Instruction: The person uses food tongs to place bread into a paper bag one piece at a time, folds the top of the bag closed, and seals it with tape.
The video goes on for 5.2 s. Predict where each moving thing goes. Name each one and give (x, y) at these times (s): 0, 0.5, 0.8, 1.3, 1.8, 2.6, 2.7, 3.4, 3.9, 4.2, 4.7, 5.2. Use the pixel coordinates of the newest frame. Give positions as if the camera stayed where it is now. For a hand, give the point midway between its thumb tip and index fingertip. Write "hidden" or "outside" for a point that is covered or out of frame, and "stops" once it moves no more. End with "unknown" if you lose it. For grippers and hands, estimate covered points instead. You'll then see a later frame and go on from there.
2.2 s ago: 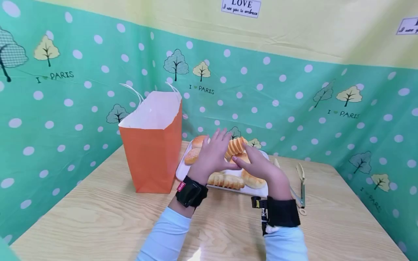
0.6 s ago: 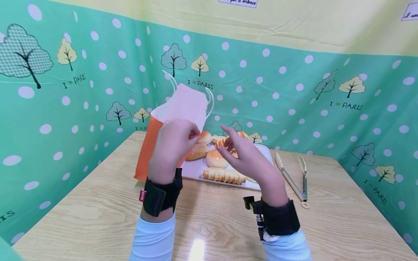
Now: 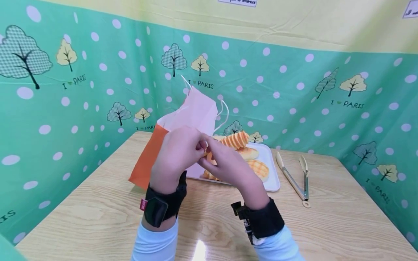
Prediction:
orange paper bag: (175, 133) (185, 138) (186, 138) (186, 142) (184, 138) stops
left hand: (200, 150) (197, 129) (184, 124) (177, 129) (180, 138) (186, 141) (187, 140) (182, 135) (182, 141) (183, 139) (183, 136) (186, 139)
right hand: (196, 150) (196, 158) (197, 160) (199, 160) (198, 156) (201, 167) (201, 167) (202, 177) (201, 177) (200, 178) (200, 176) (215, 165)

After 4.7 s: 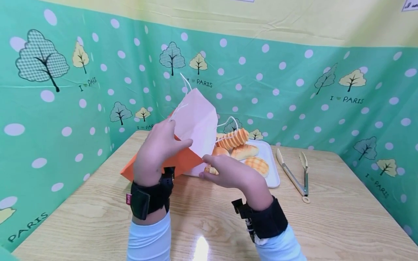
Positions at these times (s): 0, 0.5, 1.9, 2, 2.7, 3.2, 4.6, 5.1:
food tongs with cream tips: (297, 175) (297, 175) (297, 175) (294, 171) (293, 164) (269, 136) (260, 144) (272, 124)
orange striped spiral bread: (233, 138) (233, 138) (233, 138) (233, 138) (233, 138) (233, 138) (235, 134) (243, 112)
right hand: (198, 175) (213, 164) (300, 177) (302, 176) (299, 170) (275, 144) (264, 151) (275, 137)

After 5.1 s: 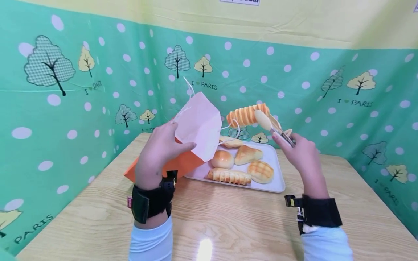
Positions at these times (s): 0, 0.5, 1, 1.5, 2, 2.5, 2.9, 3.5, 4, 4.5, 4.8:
food tongs with cream tips: (278, 130) (285, 126) (291, 123) (278, 125) (252, 134) (244, 136) (247, 134) (229, 144) (222, 149) (221, 150) (219, 152)
orange striped spiral bread: (248, 116) (254, 112) (258, 105) (242, 106) (218, 121) (210, 124) (211, 121) (199, 130) (195, 134) (194, 136) (193, 137)
right hand: (281, 141) (291, 140) (297, 137) (283, 140) (259, 147) (251, 149) (253, 147) (238, 157) (230, 160) stops

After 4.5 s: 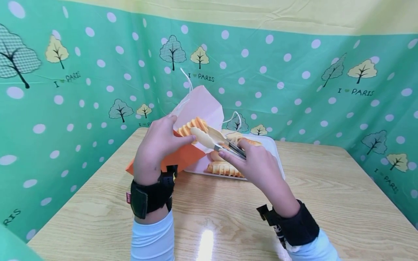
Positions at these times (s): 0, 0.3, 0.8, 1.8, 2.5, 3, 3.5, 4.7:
orange paper bag: (180, 138) (180, 139) (180, 139) (184, 134) (184, 135) (184, 135) (184, 132) (168, 134)
food tongs with cream tips: (219, 144) (218, 146) (218, 146) (218, 142) (218, 142) (218, 143) (225, 136) (281, 167)
left hand: (184, 132) (185, 129) (185, 128) (181, 123) (180, 122) (179, 122) (176, 121) (141, 122)
right hand: (228, 155) (226, 156) (225, 157) (225, 153) (225, 154) (225, 152) (234, 148) (289, 176)

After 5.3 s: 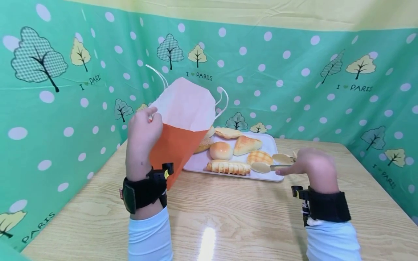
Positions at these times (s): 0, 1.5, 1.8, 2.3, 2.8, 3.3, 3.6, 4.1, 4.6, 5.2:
food tongs with cream tips: (280, 165) (276, 138) (272, 134) (272, 130) (272, 123) (268, 120) (266, 119) (258, 120) (248, 123) (234, 126)
round checkered bun: (260, 159) (254, 125) (249, 120) (246, 114) (246, 104) (242, 95) (240, 92) (230, 93) (219, 96) (206, 103)
right hand: (286, 175) (284, 144) (283, 139) (281, 138) (282, 135) (280, 133) (278, 132) (269, 134) (258, 134) (244, 139)

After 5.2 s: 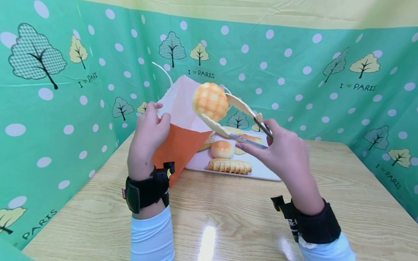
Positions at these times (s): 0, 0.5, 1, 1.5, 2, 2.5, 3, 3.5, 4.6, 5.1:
food tongs with cream tips: (240, 126) (235, 130) (236, 130) (235, 130) (235, 131) (229, 129) (228, 130) stops
round checkered bun: (211, 102) (206, 106) (206, 108) (206, 108) (205, 109) (201, 106) (199, 107) stops
right hand: (250, 139) (246, 142) (246, 143) (246, 144) (246, 145) (239, 146) stops

